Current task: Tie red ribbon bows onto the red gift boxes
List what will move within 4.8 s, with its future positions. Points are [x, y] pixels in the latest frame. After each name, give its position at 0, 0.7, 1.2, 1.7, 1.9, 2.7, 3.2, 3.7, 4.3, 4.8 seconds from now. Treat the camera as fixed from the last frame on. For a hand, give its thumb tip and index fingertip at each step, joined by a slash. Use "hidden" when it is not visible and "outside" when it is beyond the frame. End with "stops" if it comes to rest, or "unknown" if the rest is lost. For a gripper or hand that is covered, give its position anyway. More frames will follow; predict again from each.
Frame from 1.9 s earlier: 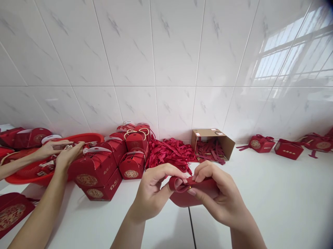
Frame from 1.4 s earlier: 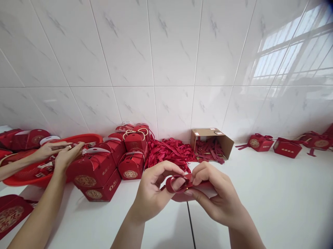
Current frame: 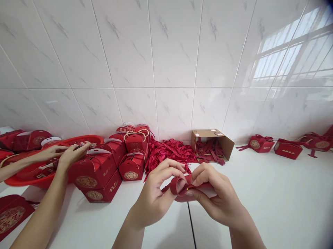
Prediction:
wide red gift box with strap: [189, 190] [191, 182] [194, 182] [191, 183] [190, 187] [263, 161] [296, 158] stops
small red gift box with cord handle: [132, 168] [132, 168] [132, 168] [132, 168] [132, 168] [135, 166] [137, 170] [160, 188] [157, 189] [162, 182]
red satin ribbon: hidden hidden hidden hidden hidden hidden hidden [191, 168] [228, 153] [234, 203]
left hand: [182, 182]/[187, 187] [186, 195]/[195, 190] [186, 188]/[179, 169] [184, 186]/[178, 173] [183, 179]/[175, 169] [141, 154]/[136, 146] [145, 171]/[137, 164] [156, 180]/[158, 178] [154, 183]/[156, 168] [158, 180]/[161, 177]
right hand: [192, 190]/[198, 192] [198, 187]/[205, 191] [200, 184]/[207, 185] [195, 184]/[203, 186] [191, 180]/[202, 181] [270, 152]/[278, 156] [201, 159]/[200, 158] [190, 166]/[191, 165] [251, 160]/[262, 153] [228, 151]/[222, 148]

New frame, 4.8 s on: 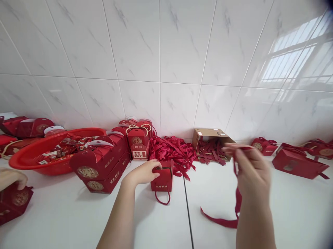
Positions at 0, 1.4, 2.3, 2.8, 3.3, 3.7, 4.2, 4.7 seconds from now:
small red gift box with cord handle: [162, 177] [173, 195] [174, 195] [175, 211] [177, 231] outside outside outside
red satin ribbon: [237, 204] [205, 209] [205, 202] [205, 207] outside outside outside outside
left hand: [158, 175]/[162, 173] [173, 188]/[178, 186] [178, 179]/[183, 185] unknown
right hand: [234, 151]/[228, 147] [189, 183]/[190, 183] [189, 183]/[186, 181] [202, 171]/[196, 167] [251, 238]/[240, 235] outside outside outside

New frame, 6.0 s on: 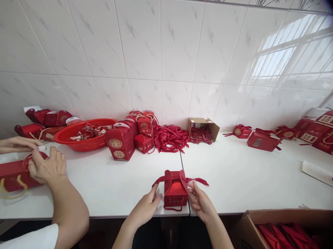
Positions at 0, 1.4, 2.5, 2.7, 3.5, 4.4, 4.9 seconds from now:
red satin ribbon: [180, 180] [177, 177] [179, 174] [179, 178] [192, 192] [197, 193] [193, 196]
left hand: [162, 192]/[162, 184] [153, 176]/[154, 173] [150, 155]/[148, 155] [154, 150]/[152, 147] [164, 157]/[161, 160] [177, 144]/[175, 143] [181, 146]/[179, 142]
right hand: [194, 180]/[189, 183] [202, 174]/[203, 176] [207, 158]/[209, 155] [207, 150]/[198, 151] [214, 125]/[210, 143] [214, 146]/[217, 148] [206, 147]/[209, 146]

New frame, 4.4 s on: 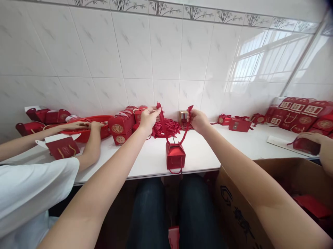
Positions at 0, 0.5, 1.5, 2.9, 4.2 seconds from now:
red satin ribbon: [180, 142] [177, 141] [178, 138] [166, 127] [169, 149]
left hand: [163, 108]/[162, 108] [166, 107]/[165, 107] [164, 101]/[164, 101] [164, 119]/[164, 117] [157, 146]/[156, 149]
right hand: [189, 111]/[190, 112] [182, 107]/[184, 109] [190, 104]/[190, 105] [173, 124]/[167, 122] [180, 147]/[186, 149]

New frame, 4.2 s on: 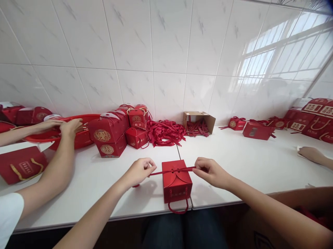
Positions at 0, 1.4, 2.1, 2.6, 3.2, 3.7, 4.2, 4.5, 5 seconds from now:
small red gift box with cord handle: [176, 181] [176, 181] [167, 185] [241, 133] stops
red satin ribbon: [175, 171] [172, 173] [160, 172] [241, 126] stops
small red gift box with cord handle: [137, 138] [137, 138] [138, 137] [142, 140] [153, 168] [153, 184] [158, 183] [157, 185] [155, 185]
red satin ribbon: hidden hidden hidden hidden [185, 132] [206, 165] [189, 194] [188, 194] [185, 194]
left hand: [158, 167]/[155, 170] [162, 166]/[162, 174] [144, 141]/[133, 133] [142, 140]/[139, 136] [152, 166]/[154, 161] [153, 177]/[160, 163] [162, 167]/[169, 162] [164, 166]/[169, 163] [163, 165]/[167, 165]
right hand: [194, 171]/[204, 176] [192, 175]/[195, 174] [170, 199]/[156, 181] [188, 151]/[189, 147] [189, 130]/[188, 131] [201, 122]/[200, 121] [174, 165]/[176, 160] [170, 165]/[172, 159] [168, 165]/[169, 159]

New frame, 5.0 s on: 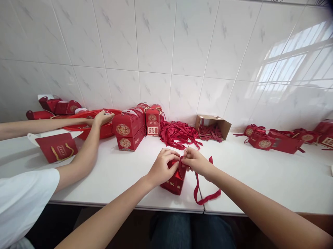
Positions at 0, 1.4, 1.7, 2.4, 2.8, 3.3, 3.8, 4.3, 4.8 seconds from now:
small red gift box with cord handle: [174, 178] [184, 179] [186, 180] [185, 180] [185, 180] [187, 176] [189, 174] stops
red satin ribbon: [199, 192] [198, 176] [200, 177] [202, 178] [200, 179] [171, 160] [189, 164] [193, 163] [192, 164]
left hand: [178, 162]/[182, 163] [169, 159]/[165, 157] [170, 160]/[165, 157] [173, 153]/[171, 160] [174, 155]/[172, 162] [149, 163]/[146, 166] [183, 159]/[177, 163] [177, 163]/[167, 171] [172, 170]/[168, 178]
right hand: [183, 162]/[185, 157] [179, 157]/[185, 163] [178, 160]/[184, 165] [177, 157]/[186, 162] [178, 159]/[182, 166] [197, 155]/[198, 156] [197, 162]/[200, 162] [212, 170]/[214, 172] [219, 174]/[216, 178]

